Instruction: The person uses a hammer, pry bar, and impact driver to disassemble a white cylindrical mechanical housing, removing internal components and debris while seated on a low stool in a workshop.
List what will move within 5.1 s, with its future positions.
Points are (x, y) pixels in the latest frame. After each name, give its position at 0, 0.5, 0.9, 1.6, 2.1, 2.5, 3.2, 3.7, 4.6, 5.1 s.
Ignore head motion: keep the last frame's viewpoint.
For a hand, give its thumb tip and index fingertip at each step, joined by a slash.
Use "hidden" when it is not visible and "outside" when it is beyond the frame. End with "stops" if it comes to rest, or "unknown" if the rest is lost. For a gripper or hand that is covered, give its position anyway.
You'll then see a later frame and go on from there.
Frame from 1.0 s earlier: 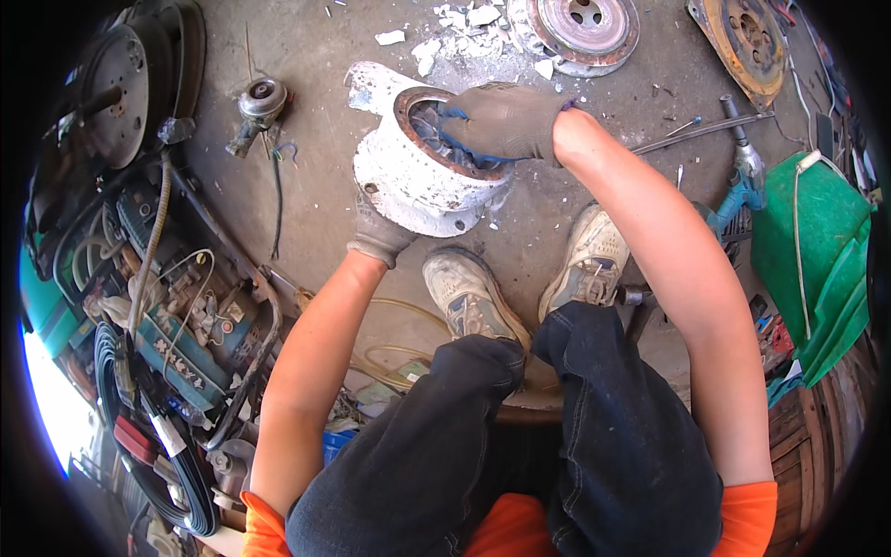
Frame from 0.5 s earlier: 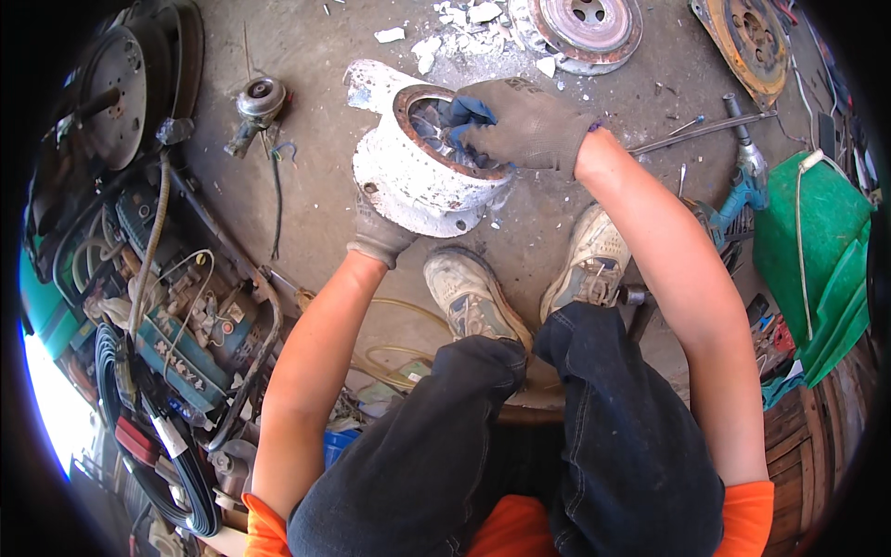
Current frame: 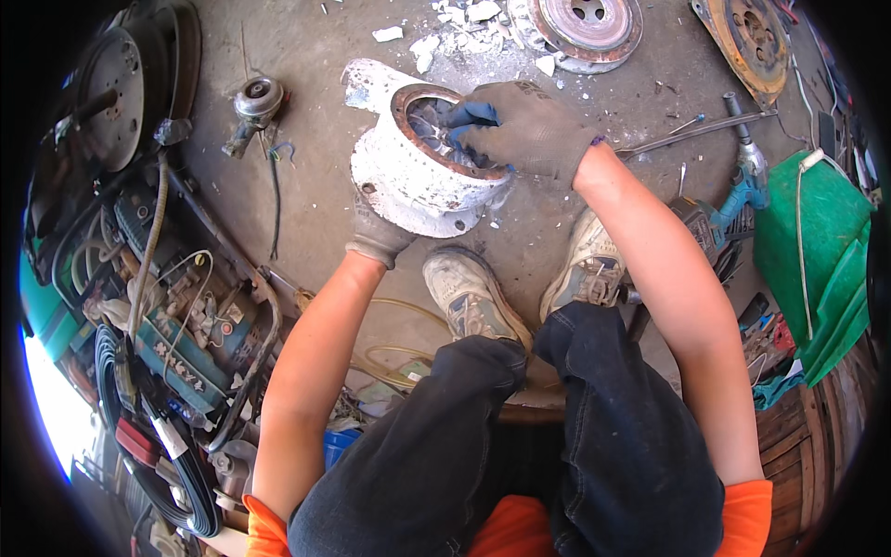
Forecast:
white cylindrical housing with impeller: (420, 156) (419, 155) (417, 158) (414, 162) (415, 156) (435, 200) (433, 205) (433, 212) (433, 225) (431, 225)
ball-peen hammer: (636, 315) (636, 315) (636, 315) (655, 305) (648, 301) (711, 217) (789, 127) (764, 119) (564, 173) (568, 178)
right hand: (469, 136)/(467, 116) (476, 137)/(467, 115) (487, 134)/(473, 114) (669, 308)/(663, 298) (633, 322)/(649, 311) (674, 239)/(678, 218) (739, 147)/(739, 132) (715, 151)/(715, 135) (574, 222)/(582, 193) (586, 216)/(592, 191)

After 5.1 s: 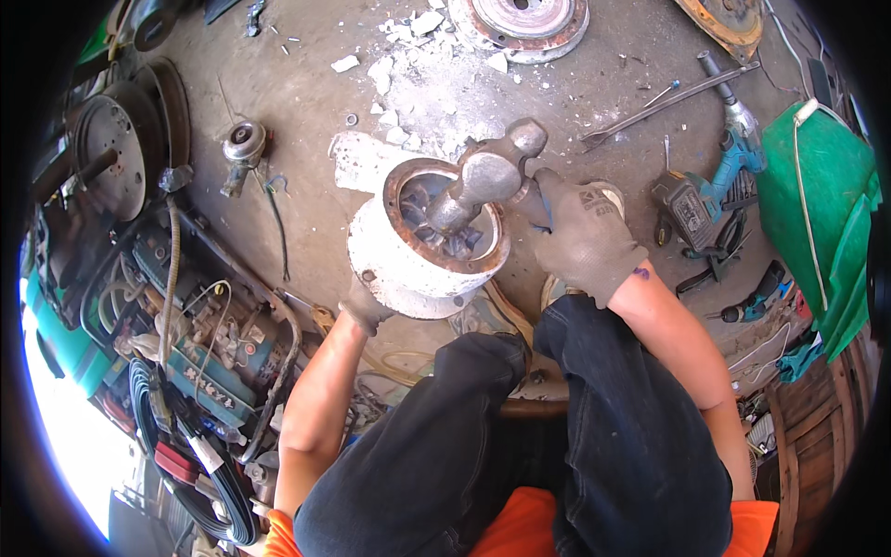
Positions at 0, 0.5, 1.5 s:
white cylindrical housing with impeller: (422, 233) (431, 227) (404, 180)
ball-peen hammer: (503, 182) (537, 156) (650, 284)
left hand: (415, 292)/(403, 242) (420, 292)/(410, 242) (397, 233)/(387, 193)
right hand: (555, 209)/(562, 182) (567, 210)/(570, 175) (644, 291)/(655, 278)

